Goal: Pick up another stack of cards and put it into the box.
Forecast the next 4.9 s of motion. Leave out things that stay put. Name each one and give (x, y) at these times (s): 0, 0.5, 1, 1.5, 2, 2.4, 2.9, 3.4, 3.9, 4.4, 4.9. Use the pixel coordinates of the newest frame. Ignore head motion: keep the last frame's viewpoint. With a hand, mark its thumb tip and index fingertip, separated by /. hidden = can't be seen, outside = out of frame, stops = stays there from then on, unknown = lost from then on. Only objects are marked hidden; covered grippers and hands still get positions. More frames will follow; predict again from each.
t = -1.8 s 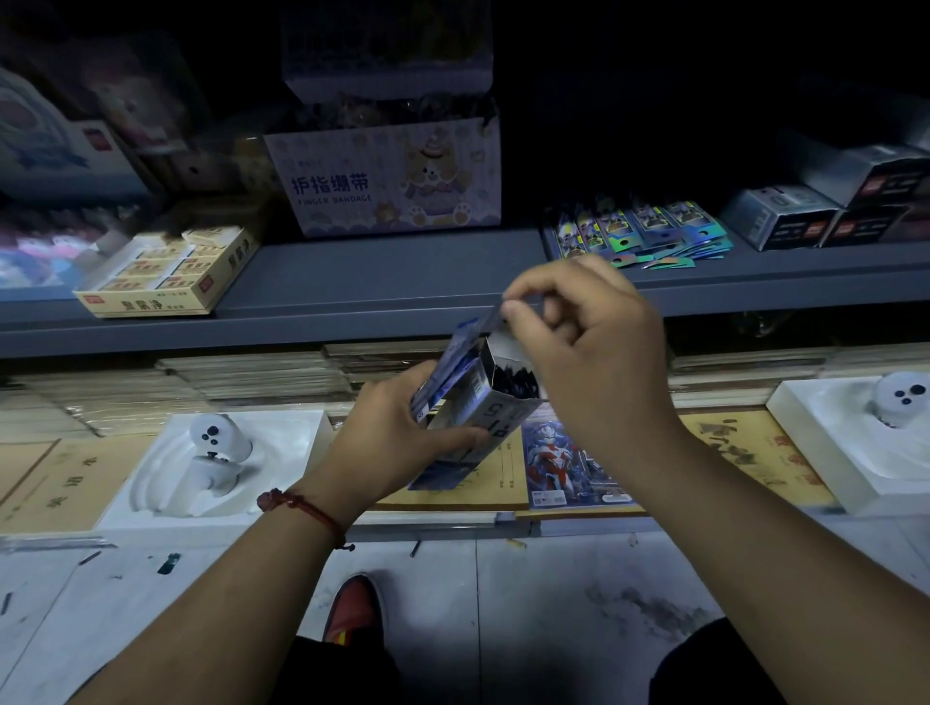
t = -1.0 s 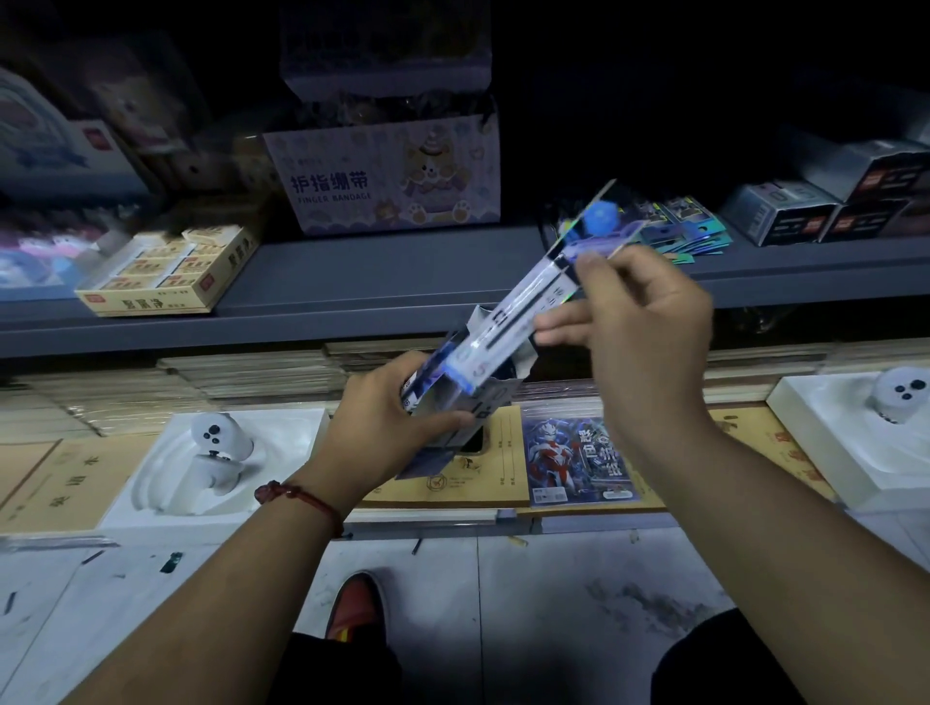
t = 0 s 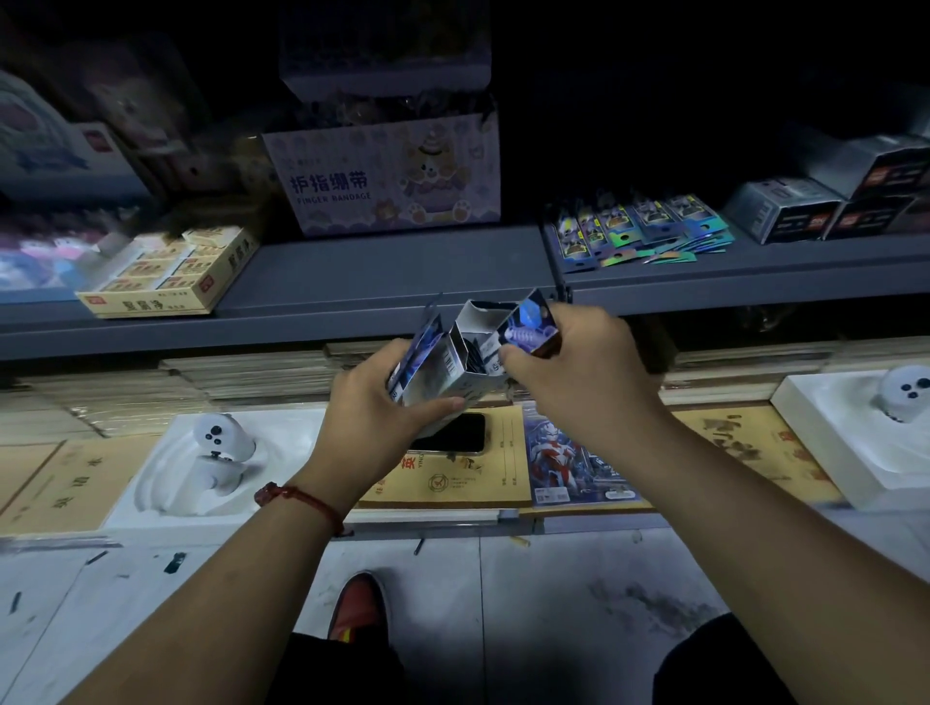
holographic gel refill box: (462, 366) (465, 365) (457, 364) (464, 363) (466, 366) (473, 355) (473, 411) (482, 410) (480, 394) (472, 376) (448, 376)
white and blue refill packet: (418, 358) (424, 358) (397, 346) (396, 347) (409, 346) (418, 343) (439, 371) (455, 356) (452, 355) (513, 300) (583, 270)
white and blue refill packet: hidden hidden hidden hidden hidden hidden hidden (454, 382) (453, 375) (408, 384) (403, 355)
left hand: (463, 398)/(439, 349) (473, 404)/(446, 348) (473, 398)/(445, 352) (471, 394)/(448, 349) (467, 396)/(454, 359) (480, 396)/(463, 361) (476, 433)/(456, 404) (483, 435)/(468, 389) (479, 416)/(465, 370) (460, 400)/(443, 352) (452, 392)/(433, 355)
right hand: (508, 343)/(531, 361) (516, 338)/(536, 358) (512, 355)/(484, 358) (468, 403)/(468, 386) (461, 386)/(477, 366) (464, 365)/(483, 384) (459, 344)/(457, 298) (516, 300)/(507, 302) (508, 285)/(536, 266) (548, 273)/(540, 303) (608, 240)/(612, 287)

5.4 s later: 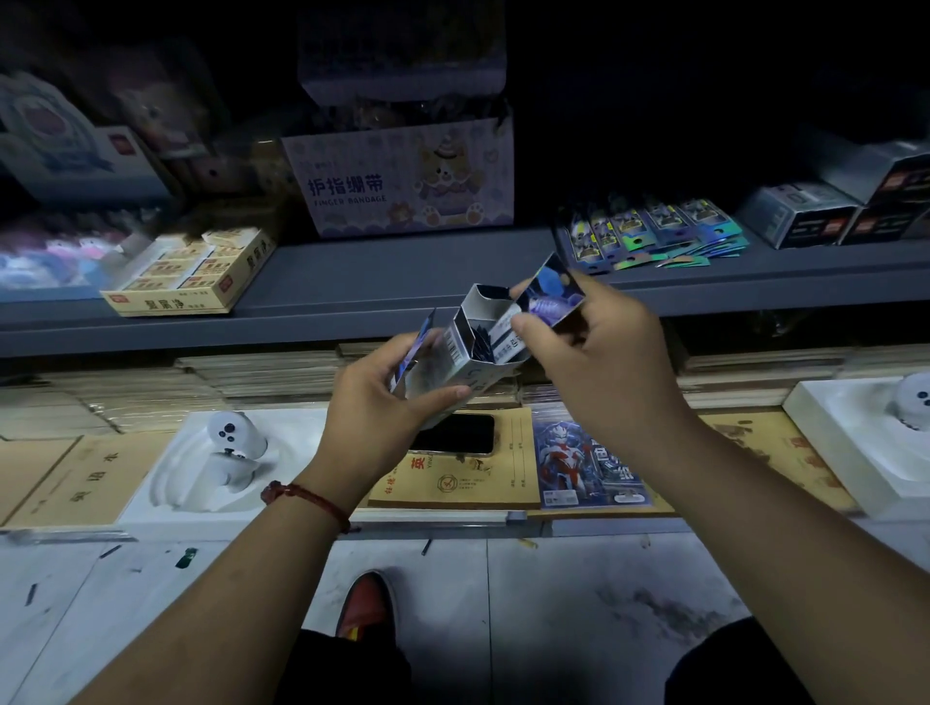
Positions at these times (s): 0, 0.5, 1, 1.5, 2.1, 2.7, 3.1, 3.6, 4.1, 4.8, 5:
holographic gel refill box: (459, 360) (462, 356) (470, 364) (486, 375) (520, 362) (509, 355) (496, 353) (480, 335) (472, 375) stops
white and blue refill packet: (520, 323) (514, 337) (525, 345) hidden hidden hidden hidden hidden hidden hidden hidden
white and blue refill packet: (414, 352) (409, 358) (423, 366) (444, 367) (485, 372) (472, 358) (467, 353) (450, 352) (534, 287) (587, 278) (567, 289)
left hand: (465, 391)/(450, 337) (467, 393)/(454, 345) (482, 395)/(470, 350) (486, 404)/(486, 363) (500, 399)/(498, 357) (485, 384)/(486, 352) (499, 387)/(492, 351) (485, 377)/(463, 368) (478, 385)/(447, 332) (475, 393)/(450, 349) (472, 390)/(444, 349)
right hand: (521, 312)/(531, 321) (527, 324)/(540, 344) (521, 352)/(506, 354) (501, 418)/(485, 408) (486, 388)/(498, 393) (480, 372)/(481, 374) (486, 366)/(494, 370) (448, 356)/(458, 371) (569, 256)/(568, 300) (624, 240)/(618, 281) (601, 256)/(602, 298)

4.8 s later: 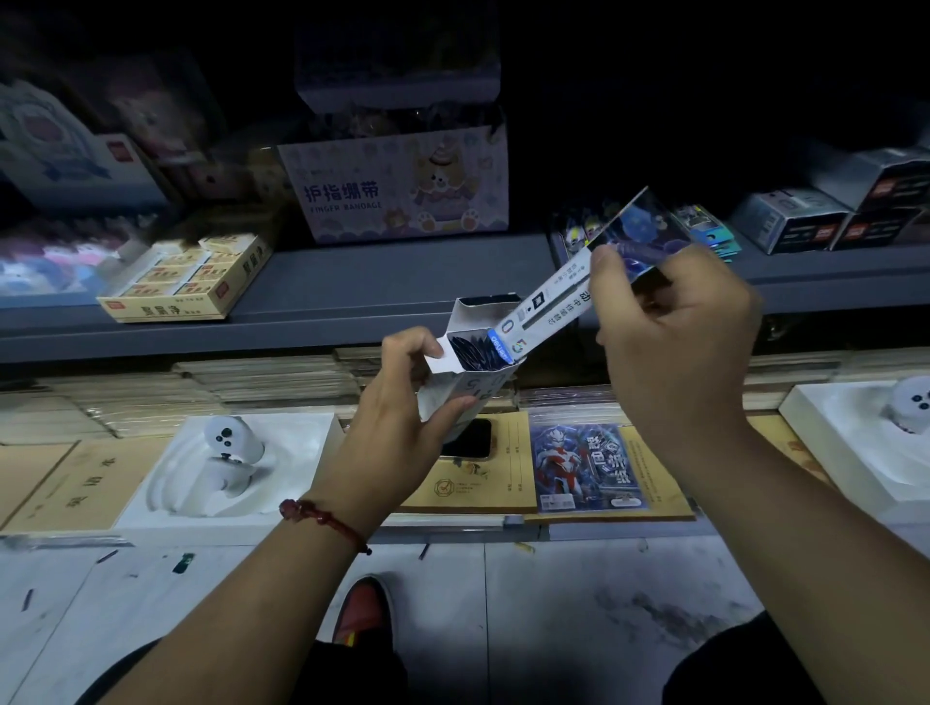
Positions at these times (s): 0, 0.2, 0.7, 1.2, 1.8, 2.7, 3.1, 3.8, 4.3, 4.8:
holographic gel refill box: (468, 375) (464, 376) (458, 370) (451, 373) (463, 372) (462, 372) (452, 374) (446, 371) (473, 373) (463, 371)
white and blue refill packet: (578, 285) (558, 296) (513, 318) (501, 351) (511, 356) (499, 360) (492, 367) (478, 367) (482, 363) (485, 360)
left hand: (469, 398)/(443, 355) (466, 395)/(438, 355) (470, 396)/(441, 338) (464, 396)/(452, 342) (470, 395)/(465, 345) (470, 397)/(470, 343) (466, 397)/(462, 350) (454, 394)/(458, 347) (452, 404)/(474, 345) (473, 400)/(465, 347)
right hand: (614, 247)/(609, 287) (592, 263)/(594, 305) (511, 308)/(541, 352) (494, 349)/(507, 378) (514, 355)/(523, 387) (470, 390)/(482, 375) (469, 409)/(473, 370) (448, 432)/(442, 402) (439, 425)/(446, 402) (516, 353)/(518, 375)

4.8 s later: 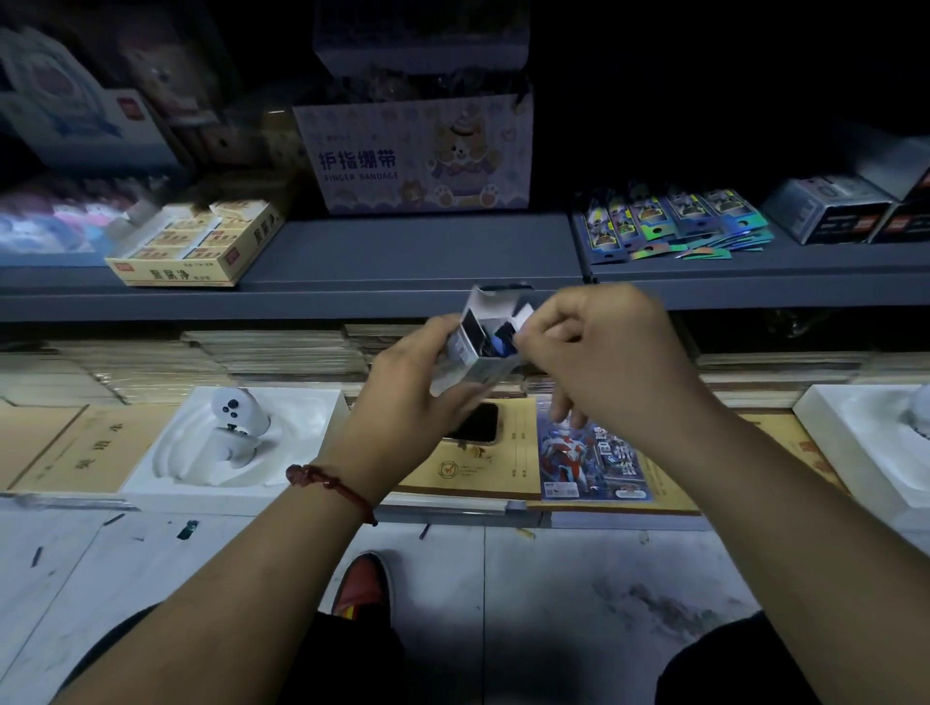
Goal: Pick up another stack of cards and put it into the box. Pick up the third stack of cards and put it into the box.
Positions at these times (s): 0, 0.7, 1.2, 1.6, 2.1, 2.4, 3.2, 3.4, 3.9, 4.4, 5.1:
holographic gel refill box: (477, 352) (497, 407) (502, 437) (502, 441) (497, 435) (489, 409) (543, 296) (535, 292) (529, 286) (457, 280) (840, 155)
left hand: (485, 382)/(480, 327) (493, 391)/(469, 312) (487, 385)/(477, 334) (491, 386)/(463, 323) (478, 376)/(474, 319) (471, 351)/(455, 282) (473, 357)/(477, 290) (455, 342)/(455, 284) (422, 322)/(430, 269) (470, 336)/(468, 303) (860, 249)/(861, 155)
right hand: (534, 335)/(535, 357) (519, 324)/(504, 308) (530, 292)/(555, 319) (525, 314)/(513, 312) (508, 344)/(495, 312) (507, 320)/(495, 280) (630, 250)/(630, 256) (628, 253)/(624, 262) (634, 258)/(647, 281) (534, 310)/(522, 307) (911, 181)/(887, 177)

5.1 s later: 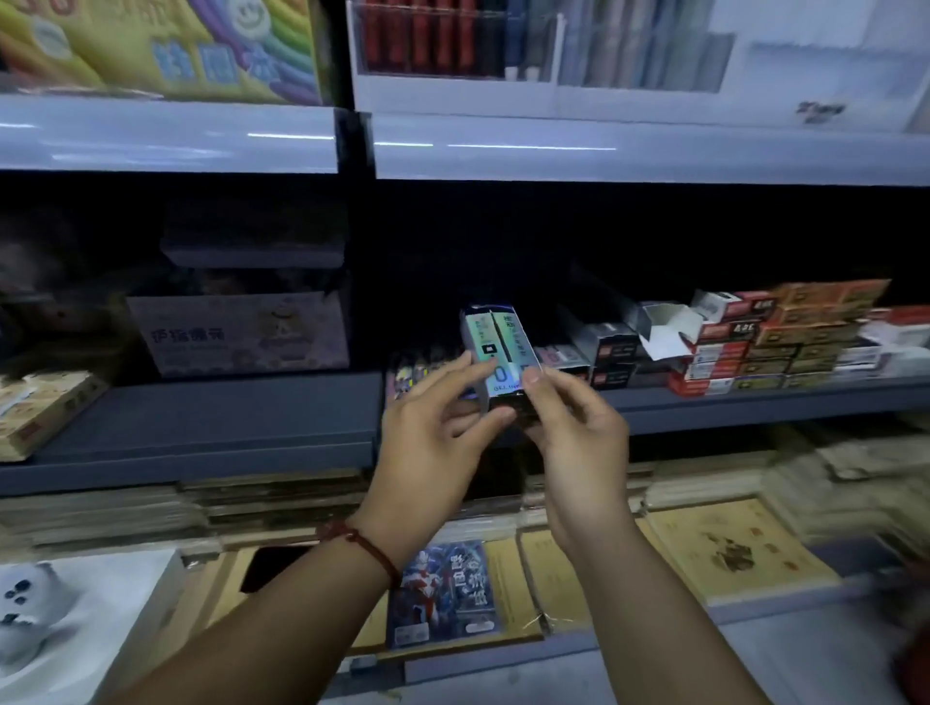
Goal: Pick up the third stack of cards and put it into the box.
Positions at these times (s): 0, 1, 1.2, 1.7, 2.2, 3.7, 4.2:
holographic gel refill box: (500, 353) (559, 340) (559, 341) (544, 338) (546, 340) (557, 342) (559, 343)
left hand: (512, 417)/(501, 358) (546, 372)/(545, 322) (550, 380)/(524, 330) (514, 366)/(497, 345) (539, 382)/(536, 355) (547, 373)/(529, 344) (557, 388)/(531, 331)
right hand: (534, 372)/(528, 367) (573, 374)/(578, 349) (573, 383)/(584, 359) (574, 380)/(584, 359) (560, 376)/(572, 357) (585, 379)/(586, 359) (585, 385)/(588, 377)

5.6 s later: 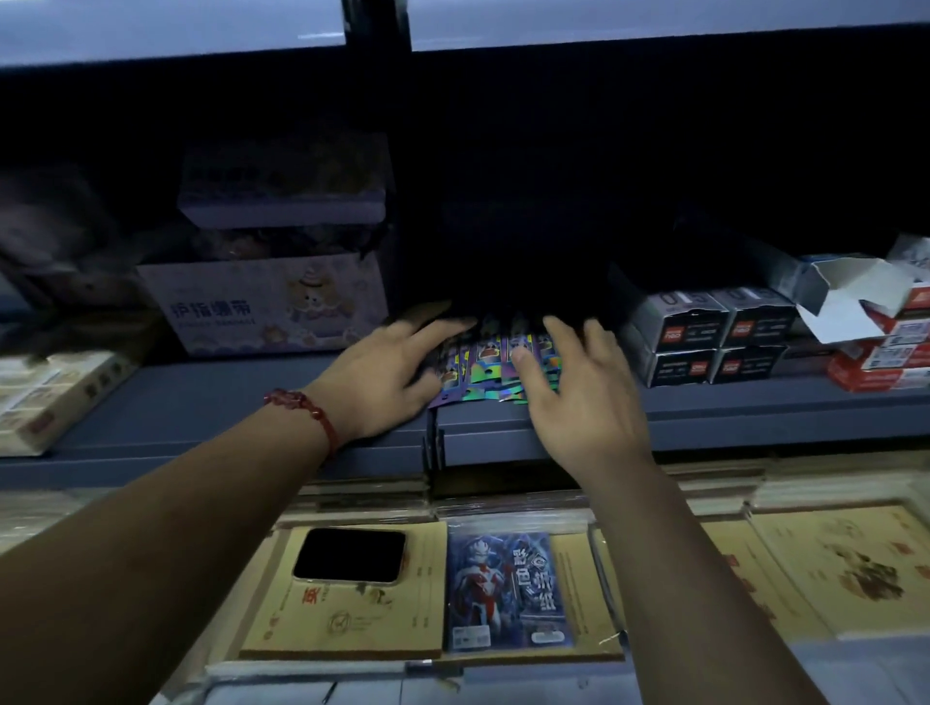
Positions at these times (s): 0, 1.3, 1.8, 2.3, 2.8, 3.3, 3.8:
stack of shiny blue card packets: (491, 366) (474, 406) (486, 407) (491, 420) (472, 537) (389, 466) (355, 590)
left hand: (436, 373)/(465, 322) (436, 469)/(490, 381) (469, 460)/(502, 385) (453, 472)/(499, 425) (444, 563)/(520, 515) (387, 460)/(395, 425) (372, 556)/(416, 521)
right hand: (524, 347)/(551, 314) (457, 462)/(488, 382) (506, 478)/(487, 411) (567, 491)/(532, 435) (497, 494)/(460, 379) (357, 523)/(376, 481) (308, 626)/(286, 588)

